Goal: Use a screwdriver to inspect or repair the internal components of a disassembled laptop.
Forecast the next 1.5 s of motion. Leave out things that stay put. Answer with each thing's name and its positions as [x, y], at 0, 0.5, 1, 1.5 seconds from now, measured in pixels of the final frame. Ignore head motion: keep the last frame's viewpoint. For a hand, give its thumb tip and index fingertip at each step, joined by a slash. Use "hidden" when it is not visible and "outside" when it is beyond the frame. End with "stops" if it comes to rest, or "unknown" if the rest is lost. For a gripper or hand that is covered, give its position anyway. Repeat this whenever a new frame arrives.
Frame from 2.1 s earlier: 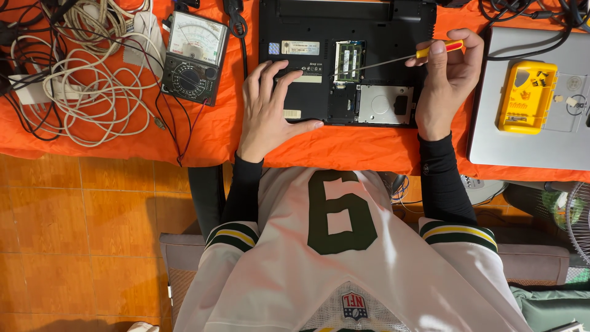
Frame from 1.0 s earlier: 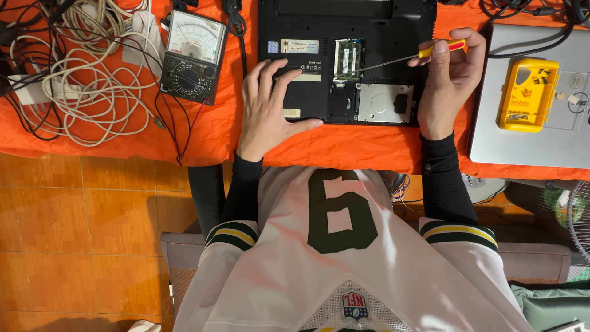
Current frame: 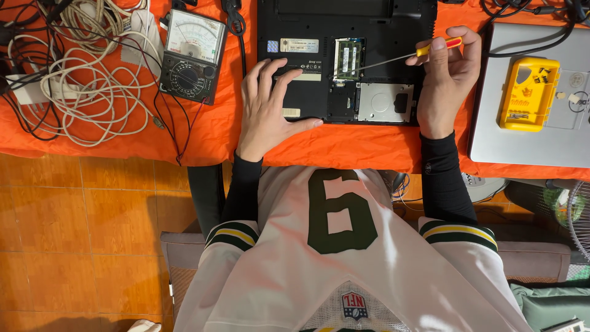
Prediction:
yellow and red handled screwdriver: [412, 54] [415, 56] [414, 58] [408, 77]
right hand: [438, 41]/[445, 35] [443, 43]/[451, 39] [439, 48]/[449, 44] [428, 81]/[441, 79]

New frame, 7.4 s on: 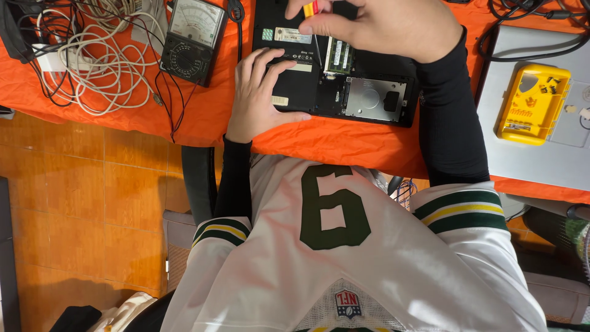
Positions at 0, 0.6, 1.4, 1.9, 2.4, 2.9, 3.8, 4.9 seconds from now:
yellow and red handled screwdriver: [313, 26] [310, 28] [323, 18] [332, 31] [329, 28] [321, 32] [327, 35] [325, 37]
left hand: [309, 115]/[292, 66] [308, 116]/[290, 66] [312, 115]/[295, 62] [313, 118]/[295, 69] [313, 116]/[296, 66] [309, 118]/[292, 67] [252, 70]/[257, 40] [251, 70]/[253, 40]
right hand: [305, 28]/[300, 14] [316, 28]/[292, 7] [317, 31]/[299, 9] [327, 36]/[312, 22] [322, 35]/[307, 11] [329, 20]/[307, 3] [329, 30]/[304, 7] [327, 35]/[309, 23]

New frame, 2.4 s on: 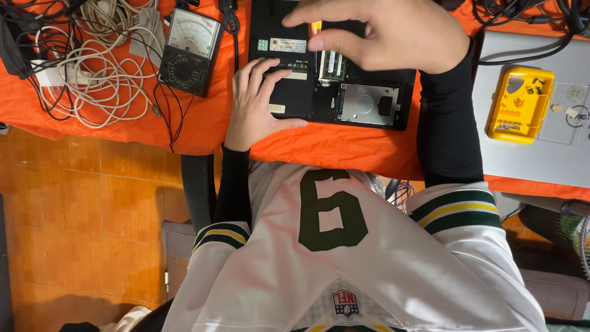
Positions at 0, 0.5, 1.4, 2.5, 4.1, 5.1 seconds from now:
left hand: [306, 121]/[287, 74] [302, 123]/[284, 75] [245, 79]/[249, 50] [244, 78]/[245, 50] [250, 81]/[251, 53] [254, 84]/[254, 56]
right hand: [310, 44]/[295, 22] [316, 30]/[295, 14] [317, 39]/[293, 18] [315, 44]/[297, 33] [318, 44]/[304, 31] unknown

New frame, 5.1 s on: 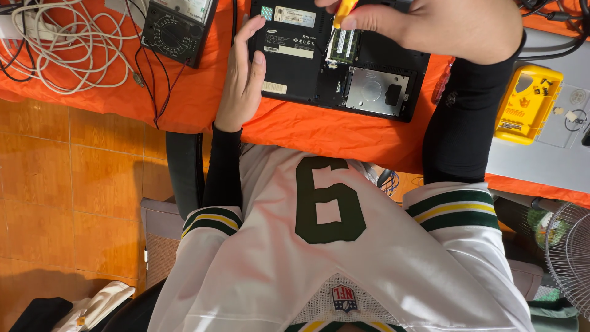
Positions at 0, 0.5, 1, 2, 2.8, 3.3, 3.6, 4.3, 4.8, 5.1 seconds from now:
yellow and red handled screwdriver: hidden hidden hidden [443, 95] outside outside outside outside [584, 114] [588, 108]
left hand: [256, 54]/[257, 20] [261, 52]/[259, 19] [281, 48]/[266, 10] [283, 24]/outside [283, 16]/outside [280, 20]/outside [281, 21]/outside [284, 20]/outside stops

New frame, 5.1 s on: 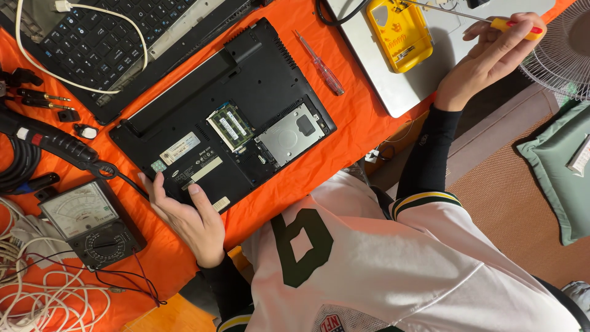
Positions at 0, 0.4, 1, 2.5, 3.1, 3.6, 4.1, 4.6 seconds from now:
yellow and red handled screwdriver: [478, 18] [478, 19] [478, 20] outside [108, 98] [102, 105] [94, 108] [92, 100]
left hand: [194, 184]/[158, 173] [194, 184]/[157, 173] [194, 184]/[159, 172] [191, 174]/[152, 162] [174, 166]/[131, 154] stops
right hand: [522, 34]/[512, 20] [524, 33]/[513, 20] [521, 36]/[514, 21] outside [110, 73]/[111, 69] [95, 86]/[100, 77] [82, 93]/[91, 82] [78, 84]/[87, 72]

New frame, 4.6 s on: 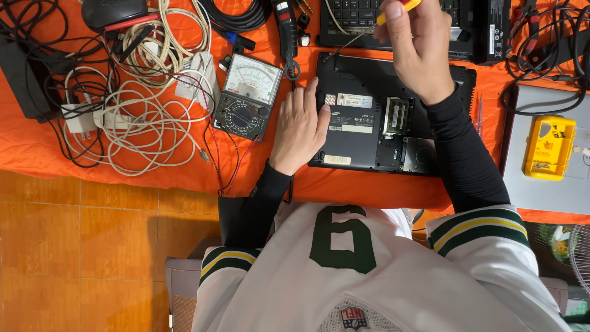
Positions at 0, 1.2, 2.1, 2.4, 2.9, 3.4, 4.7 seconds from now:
yellow and red handled screwdriver: [375, 25] [375, 24] [345, 11] [355, 6] [354, 18] [344, 11] outside
left hand: [327, 108]/[314, 77] [327, 107]/[314, 77] [329, 107]/[318, 76] [330, 109]/[319, 79] [354, 131]/[326, 88] [339, 119]/[320, 83] [327, 128]/[310, 95]
right hand: [395, 10]/[391, 11] [393, 11]/[390, 10] [350, 15]/[358, 2] [366, 13]/outside [347, 21]/outside [336, 19]/outside outside

